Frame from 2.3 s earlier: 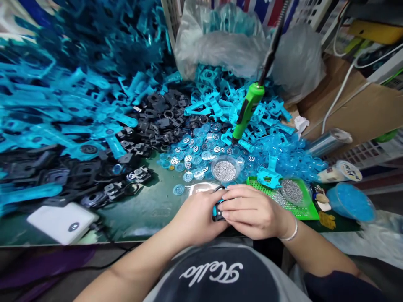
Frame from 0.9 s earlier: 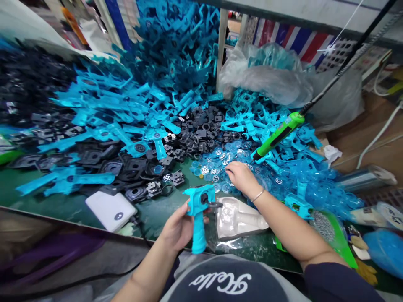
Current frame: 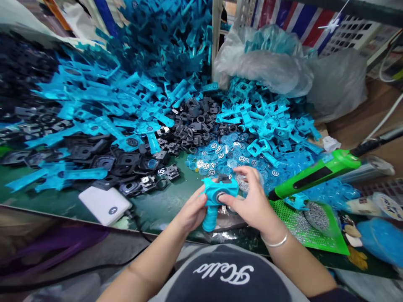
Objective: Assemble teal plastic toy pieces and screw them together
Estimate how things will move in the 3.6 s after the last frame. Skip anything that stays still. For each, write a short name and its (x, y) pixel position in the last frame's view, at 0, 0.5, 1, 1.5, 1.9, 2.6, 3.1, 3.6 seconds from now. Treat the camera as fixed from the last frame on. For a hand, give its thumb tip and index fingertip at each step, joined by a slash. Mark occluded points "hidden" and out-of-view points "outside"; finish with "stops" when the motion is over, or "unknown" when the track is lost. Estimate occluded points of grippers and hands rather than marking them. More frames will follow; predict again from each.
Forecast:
teal toy body with black insert: (216, 198) (221, 189) (229, 196) (228, 187) (232, 194) (241, 202) (241, 202) (186, 235)
left hand: (207, 193)/(220, 184) (225, 193)/(221, 198) (234, 206)/(226, 198) (230, 196)/(226, 184) (239, 208)/(232, 194) (250, 214)/(242, 192) (237, 213)/(237, 203) (188, 201)/(204, 223)
right hand: (219, 195)/(227, 175) (228, 196)/(222, 184) (229, 203)/(226, 188) (242, 215)/(237, 209) (249, 231)/(235, 229) (265, 233)/(252, 229) (242, 207)/(245, 190) (198, 247)/(187, 205)

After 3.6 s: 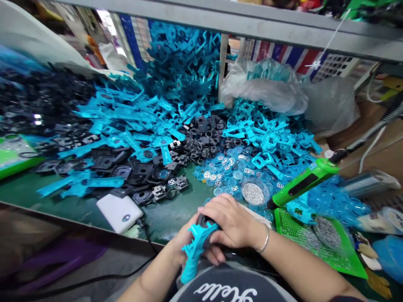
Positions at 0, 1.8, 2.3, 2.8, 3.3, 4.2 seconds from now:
teal toy body with black insert: (198, 241) (220, 222) (259, 227) (267, 230) (266, 231) (251, 231)
left hand: (198, 209)/(212, 232) (210, 216)/(224, 208) (261, 232)/(265, 221) (269, 241)/(272, 221) (258, 234)/(266, 215) (246, 237)/(255, 218)

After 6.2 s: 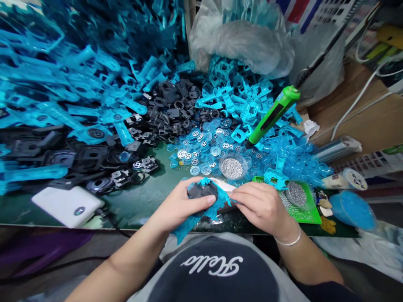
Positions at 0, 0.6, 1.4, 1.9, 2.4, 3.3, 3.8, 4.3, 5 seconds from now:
teal toy body with black insert: (204, 202) (207, 200) (199, 172) (211, 197) (216, 199) (214, 196) (216, 198) (216, 195) (214, 200)
teal shell half with round logo: hidden hidden hidden hidden hidden hidden (185, 150) (189, 183) (216, 195)
left hand: (218, 198)/(217, 187) (220, 212)/(218, 190) (178, 165)/(182, 165) (199, 192)/(195, 177) (204, 189)/(205, 189) unknown
right hand: (237, 199)/(228, 199) (235, 210)/(235, 184) (211, 194)/(209, 180) (231, 202)/(222, 194) (276, 159)/(275, 167) (260, 194)/(258, 184) (245, 200)/(238, 193) (242, 200)/(239, 196) (229, 200)/(220, 194)

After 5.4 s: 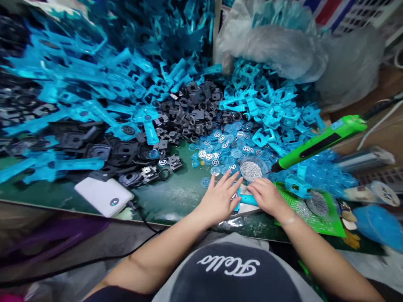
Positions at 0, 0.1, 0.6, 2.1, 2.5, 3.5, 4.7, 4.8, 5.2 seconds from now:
teal toy body with black insert: (241, 201) (240, 200) (235, 201) (250, 202) (238, 201) (238, 201) (236, 200) (235, 199) (233, 199)
teal shell half with round logo: (241, 198) (240, 197) (235, 196) (250, 199) (238, 198) (238, 198) (236, 197) (235, 196) (233, 196)
green electric screwdriver: (320, 143) (320, 143) (320, 143) (320, 143) (320, 143) (306, 144) (332, 186) (297, 182) (324, 198)
left hand: (240, 199)/(245, 183) (240, 199)/(245, 181) (251, 167)/(250, 168) (246, 199)/(248, 201) (246, 173)/(247, 175) (226, 171)/(222, 173) (230, 194)/(229, 184) (230, 200)/(229, 183) (229, 206)/(228, 183)
right hand: (247, 193)/(244, 196) (247, 189)/(245, 193) (253, 169)/(252, 173) (264, 170)/(261, 171) (265, 191)/(262, 190) (280, 154)/(285, 148) (316, 210)/(279, 188) (293, 205)/(265, 190) (314, 228)/(269, 199)

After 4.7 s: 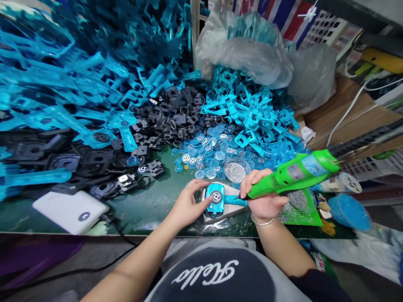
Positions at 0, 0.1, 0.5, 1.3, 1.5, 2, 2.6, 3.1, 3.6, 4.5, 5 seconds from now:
teal toy body with black insert: (220, 201) (219, 201) (217, 200) (216, 201) (215, 200) (223, 206) (231, 219) (227, 230) (224, 235) hidden hidden
teal shell half with round logo: (220, 198) (219, 197) (217, 198) (217, 199) (216, 197) (221, 210) (223, 216) (219, 223) (216, 224) hidden hidden
green electric screwdriver: (292, 176) (265, 176) (287, 184) (231, 153) (226, 161) (245, 131) stops
left hand: (212, 195)/(212, 186) (213, 202)/(212, 185) (213, 208)/(212, 185) (214, 210)/(210, 187) (214, 210)/(210, 187) (220, 224)/(219, 192) (236, 244)/(234, 183) (236, 272)/(230, 192) (229, 273)/(230, 193) unknown
right hand: (281, 200)/(254, 184) (262, 198)/(242, 187) (278, 216)/(244, 195) (222, 171)/(209, 169) (217, 178)/(206, 178) (228, 216)/(229, 195) (246, 231)/(243, 198) (248, 236)/(235, 208) (251, 210)/(239, 197) (290, 163)/(289, 164) (281, 188)/(282, 171)

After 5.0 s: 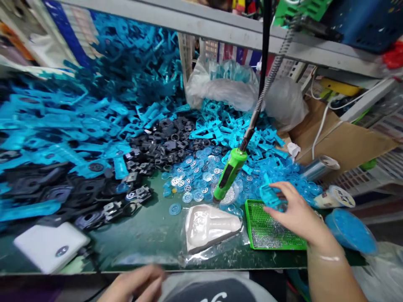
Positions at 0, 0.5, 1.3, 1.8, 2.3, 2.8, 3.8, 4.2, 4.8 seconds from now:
green electric screwdriver: (229, 174) (229, 174) (229, 174) (229, 174) (229, 174) (229, 174) (263, 164) (287, 192) (271, 186)
teal toy shell half: hidden (165, 218) (165, 197) (186, 203) (193, 202) (200, 212) (201, 234) (218, 231) (220, 230)
black plastic insert: hidden hidden (195, 178) (191, 193) (202, 206) (204, 224) (195, 217) (217, 216) (218, 213)
right hand: (264, 206)/(264, 188) (175, 177)/(175, 172) (194, 177)/(192, 161) (197, 213)/(181, 211) (202, 217)/(202, 194) (212, 231)/(202, 207) (248, 182)/(245, 170) (278, 206)/(265, 198) (266, 197)/(255, 193)

